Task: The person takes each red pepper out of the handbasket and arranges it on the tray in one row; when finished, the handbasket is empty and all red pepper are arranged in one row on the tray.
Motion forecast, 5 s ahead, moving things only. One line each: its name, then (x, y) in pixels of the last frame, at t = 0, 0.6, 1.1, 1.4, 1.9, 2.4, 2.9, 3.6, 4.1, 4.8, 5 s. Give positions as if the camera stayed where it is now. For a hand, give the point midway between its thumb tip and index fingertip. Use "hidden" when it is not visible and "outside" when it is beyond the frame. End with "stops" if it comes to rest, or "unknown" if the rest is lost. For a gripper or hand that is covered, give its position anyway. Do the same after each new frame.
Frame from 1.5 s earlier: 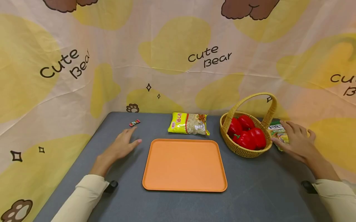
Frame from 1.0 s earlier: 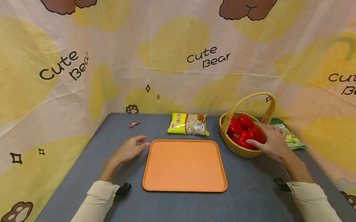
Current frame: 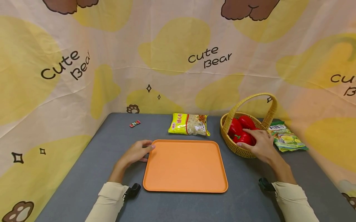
red bell pepper: (244, 139) (245, 138) (246, 135) (238, 134) (211, 140) (191, 143) (177, 145) (164, 145) (160, 144) stops
right hand: (240, 137) (243, 137) (246, 134) (238, 133) (211, 140) (190, 143) (176, 143) (163, 142) (158, 142) (160, 142) (164, 142)

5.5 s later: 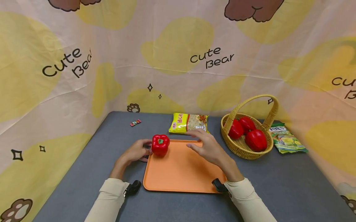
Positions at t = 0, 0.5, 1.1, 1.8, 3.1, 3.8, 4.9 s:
red bell pepper: (256, 140) (256, 140) (255, 139) (255, 139) (251, 140) (254, 134) (226, 140)
right hand: (184, 140) (209, 138) (233, 132) (251, 131) (246, 136) (253, 129) (225, 138)

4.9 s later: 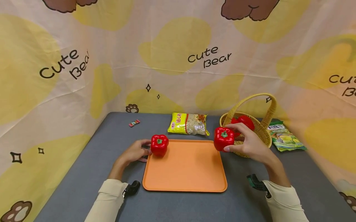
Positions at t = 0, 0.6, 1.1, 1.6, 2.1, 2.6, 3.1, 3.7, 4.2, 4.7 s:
red bell pepper: (224, 139) (203, 146) (191, 145) (183, 144) (179, 144) stops
right hand: (224, 137) (202, 146) (189, 144) (181, 143) (177, 144) (176, 143) (180, 143) (199, 142) (222, 139) (234, 129)

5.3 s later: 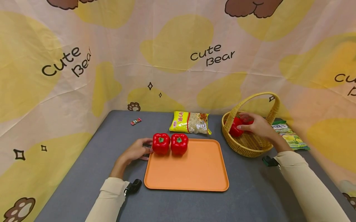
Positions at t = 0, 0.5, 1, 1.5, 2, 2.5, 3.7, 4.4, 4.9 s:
red bell pepper: (236, 128) (237, 127) (237, 130) (237, 133) (239, 136) (241, 138) (249, 133) (237, 134) (214, 137)
right hand: (237, 120) (231, 120) (231, 124) (233, 128) (233, 131) (235, 132) (253, 131) (241, 134) (217, 136)

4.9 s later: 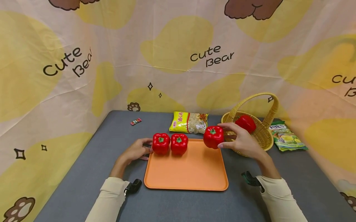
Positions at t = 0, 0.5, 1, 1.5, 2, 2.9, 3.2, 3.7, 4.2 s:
red bell pepper: (214, 137) (203, 139) (200, 142) stops
right hand: (216, 135) (204, 138) (202, 142) (202, 141) (199, 142) (200, 142) (209, 139) (234, 126) (242, 118)

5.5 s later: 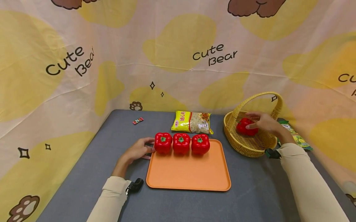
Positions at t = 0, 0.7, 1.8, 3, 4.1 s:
red bell pepper: (247, 127) (246, 129) (251, 129) (225, 139) (219, 145)
right hand: (244, 121) (241, 125) (254, 127) (227, 138) (220, 145)

